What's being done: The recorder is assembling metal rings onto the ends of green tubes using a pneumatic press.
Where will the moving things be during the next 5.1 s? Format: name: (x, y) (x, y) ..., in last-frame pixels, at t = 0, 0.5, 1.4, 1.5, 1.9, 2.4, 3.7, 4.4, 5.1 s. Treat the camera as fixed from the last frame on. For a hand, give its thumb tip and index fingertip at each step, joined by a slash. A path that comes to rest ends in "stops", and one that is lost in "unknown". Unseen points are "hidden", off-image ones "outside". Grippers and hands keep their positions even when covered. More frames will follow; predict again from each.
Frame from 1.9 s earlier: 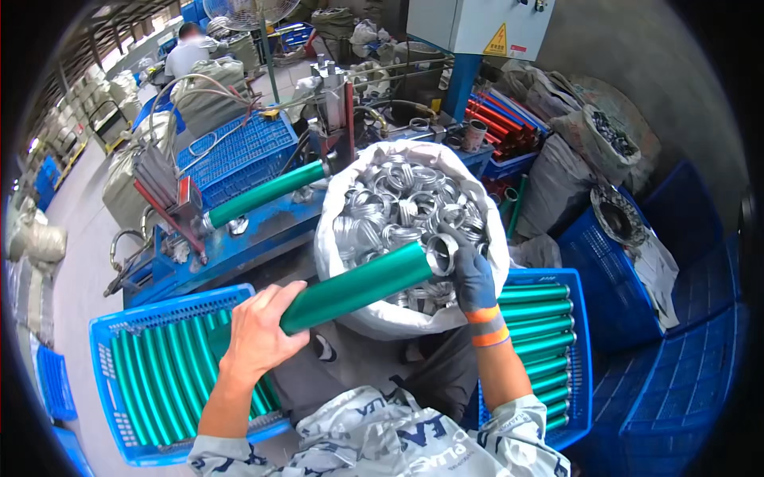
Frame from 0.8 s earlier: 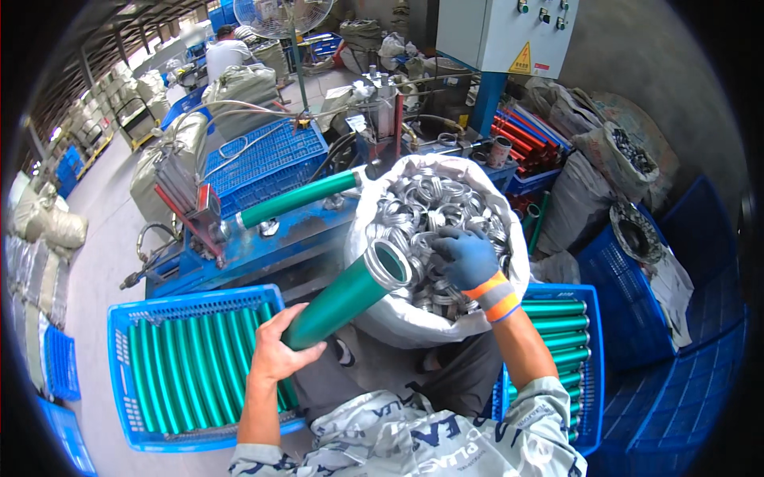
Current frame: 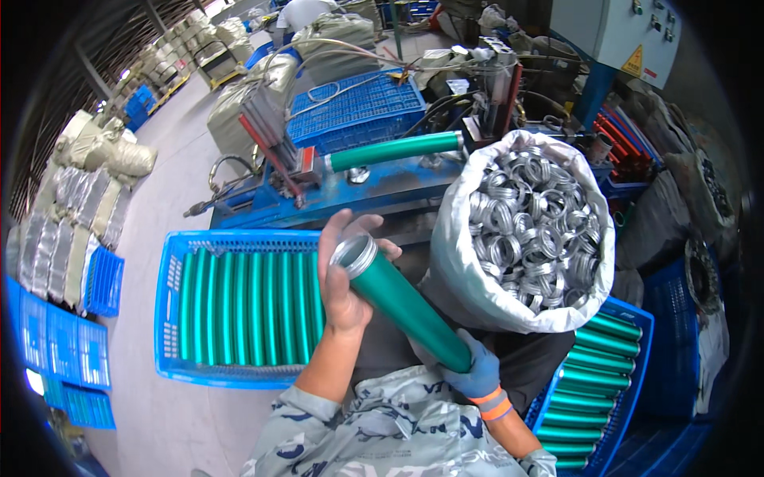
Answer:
green metal tube: (408, 309) (391, 312) (381, 294) (386, 297) (392, 284) (403, 267) (294, 221) (388, 141) (399, 152)
green metal tube: (394, 150) (394, 150) (394, 150) (394, 150) (394, 150) (394, 150) (380, 149) (682, 190) (655, 398)
threaded silver ring: (353, 254) (323, 254) (295, 240) (296, 244) (336, 236) (388, 224) (216, 180) (323, 136) (337, 146)
threaded silver ring: hidden hidden hidden hidden (529, 241) (519, 261) (346, 167) (435, 106) (456, 126)
left hand: (327, 264)/(351, 213) (328, 247)/(351, 231) (347, 290)/(372, 279) (348, 292)/(374, 279) (336, 283)/(360, 269) (343, 275)/(360, 256) (284, 254)/(294, 244) (389, 147)/(390, 153) (396, 152)/(398, 164)
right hand: (440, 368)/(461, 334) (443, 377)/(458, 344) (508, 247)/(520, 229) (499, 233)/(513, 221) (542, 250)/(525, 253) (509, 289)/(518, 247) (407, 142)/(404, 138) (672, 243)/(663, 198) (638, 399)/(644, 400)

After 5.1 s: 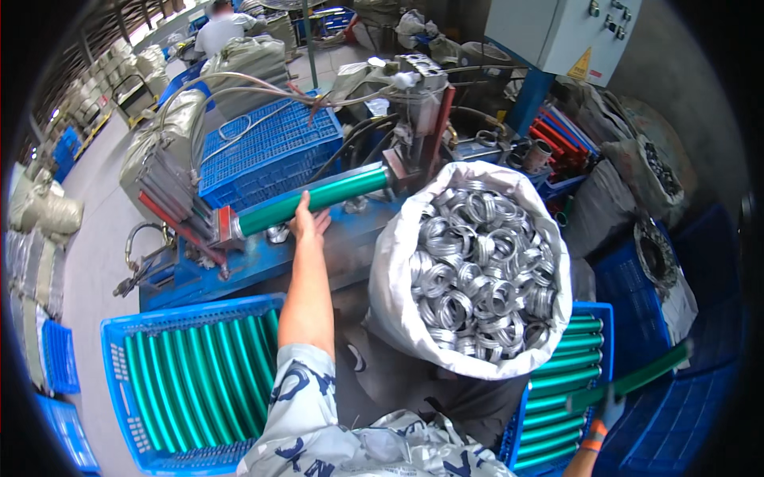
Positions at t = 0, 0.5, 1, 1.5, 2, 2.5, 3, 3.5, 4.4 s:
green metal tube: (313, 199) (295, 191) stops
green metal tube: (630, 382) (564, 410) (555, 380) hidden hidden hidden hidden hidden hidden
green metal tube: hidden hidden hidden hidden (232, 336) (349, 339) (351, 364) (343, 370) (343, 368)
threaded silver ring: (236, 224) hidden hidden hidden (220, 248) stops
threaded silver ring: hidden hidden hidden hidden hidden (507, 295) (497, 331) (470, 329) (465, 323)
left hand: (309, 191)/(312, 202) (272, 208)/(276, 213) (241, 364)/(227, 377) (272, 376)/(252, 383) (265, 357)/(240, 355) (329, 368)/(324, 326) (328, 386)/(340, 343) (329, 386)/(345, 345) (324, 385)/(327, 347)
right hand: (614, 387)/(619, 384) (554, 408)/(548, 414) (537, 380)/(533, 396) (498, 328)/(501, 292) (509, 315)/(513, 300) (524, 293)/(504, 261) (485, 370)/(499, 281) (474, 347)/(464, 296) (466, 344)/(455, 291)

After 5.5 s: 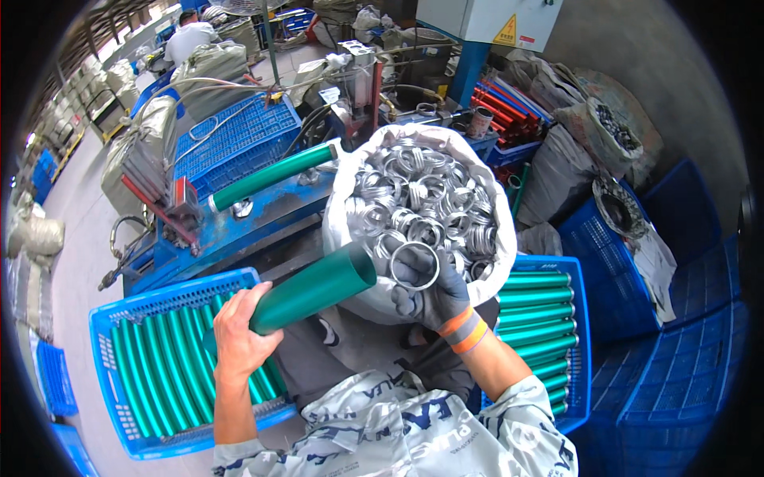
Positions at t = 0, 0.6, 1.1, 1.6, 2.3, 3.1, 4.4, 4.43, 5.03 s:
green metal tube: (292, 299) (296, 312) (292, 315) (300, 321) (310, 321) (318, 326) (244, 314) (246, 312) (265, 309)
threaded silver ring: (414, 265) (394, 274) (393, 278) (399, 284) (396, 271) (396, 274) (413, 263) (412, 262) (378, 283)
left hand: (273, 324)/(267, 286) (279, 336)/(282, 293) (285, 335)/(287, 293) (293, 340)/(298, 301) (306, 342)/(306, 302) (314, 346)/(313, 308) (217, 309)/(230, 288) (216, 309)/(232, 288) (230, 317)/(242, 295)
right hand: (446, 246)/(394, 242) (398, 289)/(391, 240) (399, 306)/(387, 244) (378, 307)/(379, 234) (382, 271)/(385, 228) (374, 280)/(379, 232) (449, 258)/(404, 234) (448, 259)/(403, 235) (384, 305)/(375, 259)

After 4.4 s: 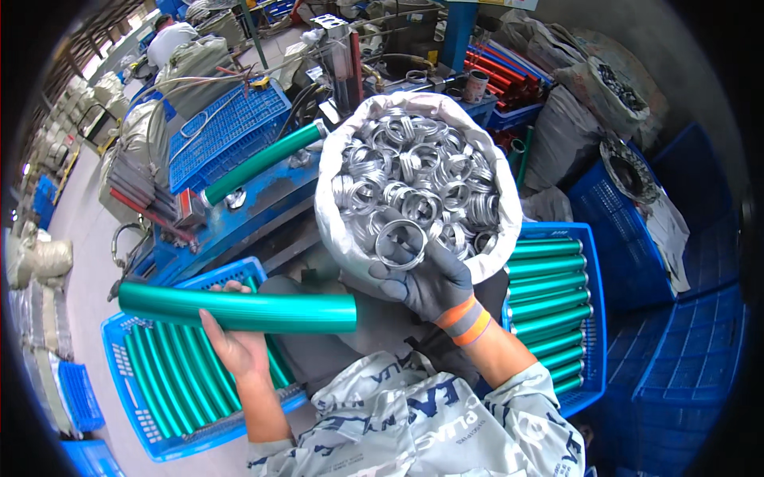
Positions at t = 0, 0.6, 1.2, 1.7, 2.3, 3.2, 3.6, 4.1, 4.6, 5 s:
green metal tube: (235, 310) (254, 306) (248, 317) (255, 310) (253, 310) (256, 311) (251, 296) (168, 295) (282, 271) (278, 289)
threaded silver ring: (401, 243) (367, 268) (371, 273) (371, 280) (359, 286) (365, 283) (318, 252) (271, 326) (187, 338) (167, 342)
threaded silver ring: hidden hidden hidden hidden hidden hidden hidden hidden (420, 205) (392, 238)
left hand: (203, 312)/(219, 288) (219, 318)/(230, 294) (232, 331)/(227, 300) (232, 321)/(236, 295) (225, 321)/(232, 296) (231, 321)/(236, 295) (221, 306)/(245, 289) (199, 295)/(180, 273) (264, 303)/(253, 261) (262, 317)/(257, 271)
right hand: (441, 237)/(390, 213) (374, 292)/(364, 241) (370, 287)/(359, 258) (371, 315)/(364, 253) (360, 323)/(357, 253) (364, 324)/(356, 252) (417, 209)/(415, 174) (432, 179)/(428, 169) (449, 213)/(405, 197) (399, 267)/(391, 203)

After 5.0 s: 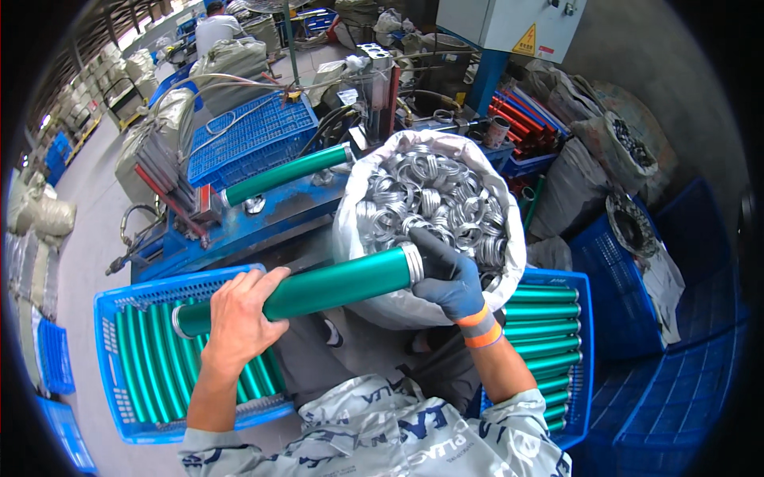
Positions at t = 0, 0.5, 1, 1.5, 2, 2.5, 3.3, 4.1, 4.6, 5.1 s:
green metal tube: (285, 173) (285, 173) (285, 173) (285, 173) (285, 173) (299, 165) (317, 170) (608, 140) (596, 170) (573, 186)
green metal tube: (298, 293) (300, 291) (304, 291) (289, 288) (249, 276) (218, 303) (221, 224) (272, 170) (285, 175) (280, 177)
threaded silver ring: (224, 198) (224, 198) (224, 198) (224, 198) (224, 198) (237, 185) (249, 159) (379, 61) (562, 4) (555, 30)
threaded silver ring: (349, 153) (349, 153) (349, 153) (349, 153) (349, 153) (358, 142) hidden (540, 248) (526, 297) (506, 306)
threaded silver ring: (179, 322) (196, 316) (198, 315) (201, 320) (193, 323) (171, 355) (150, 276) (201, 192) (222, 198) (218, 200)
threaded silver ring: (412, 264) (408, 262) (414, 259) (384, 247) (297, 222) (255, 242) (283, 170) (341, 146) stops
left hand: (277, 317)/(282, 274) (289, 309)/(292, 269) (291, 308)/(295, 270) (282, 304)/(283, 266) (247, 304)/(239, 271) (225, 325)/(207, 301) (226, 249)/(218, 211) (278, 175)/(285, 157) (288, 181)/(293, 163) (286, 178)/(285, 162)
right hand: (414, 290)/(415, 232) (393, 284)/(398, 212) (393, 267)/(404, 216) (364, 249)/(375, 201) (326, 137)/(330, 128) (307, 163)/(306, 153) (347, 191)/(343, 157) (579, 200)/(570, 148) (552, 248)/(561, 202) (533, 261)/(540, 214)

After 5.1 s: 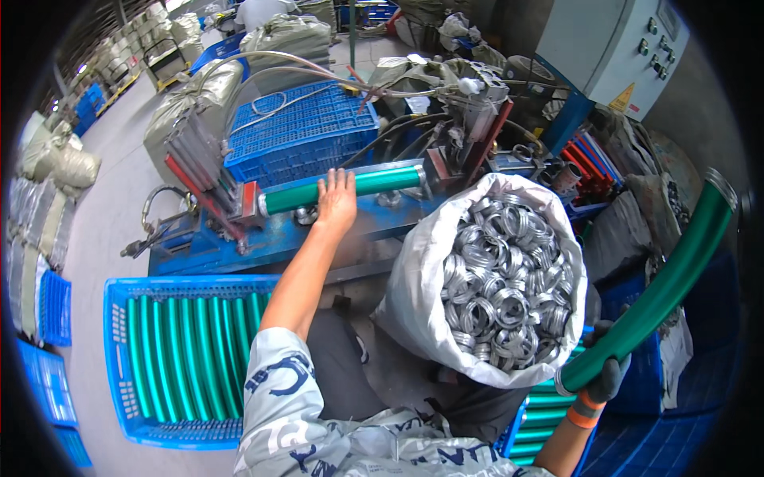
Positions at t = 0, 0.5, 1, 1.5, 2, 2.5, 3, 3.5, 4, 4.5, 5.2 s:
green metal tube: (659, 301) (665, 343) (572, 453) (551, 438) (553, 426) hidden hidden hidden hidden hidden hidden
green metal tube: hidden hidden hidden hidden hidden hidden (243, 357) (222, 288) (315, 302) (383, 389) (359, 384)
threaded silver ring: (721, 186) (733, 260) (628, 433) (599, 439) (599, 426) hidden hidden hidden hidden hidden hidden
threaded silver ring: (562, 382) (572, 409) (531, 428) (508, 437) (509, 428) hidden hidden hidden hidden hidden hidden
threaded silver ring: hidden hidden hidden hidden hidden hidden hidden hidden (529, 367) (516, 376) (465, 351)
left hand: (347, 191)/(349, 172) (352, 200)/(357, 179) (346, 299)/(342, 283) (331, 303)/(324, 287) (317, 300)/(309, 283) (299, 312)/(283, 303) (283, 374)/(256, 370) (258, 341)/(234, 323) (318, 377)/(303, 339) (336, 407)/(355, 370) (330, 404)/(333, 371)
right hand: (612, 368)/(621, 312) (616, 395)/(623, 363) (554, 454)/(561, 452) (521, 444)/(540, 437) (557, 410)/(574, 412) (587, 389)/(598, 376) (515, 325)/(522, 290) (538, 348)/(538, 337) (556, 378)/(519, 358) (508, 404)/(526, 348) (506, 403)/(525, 323)

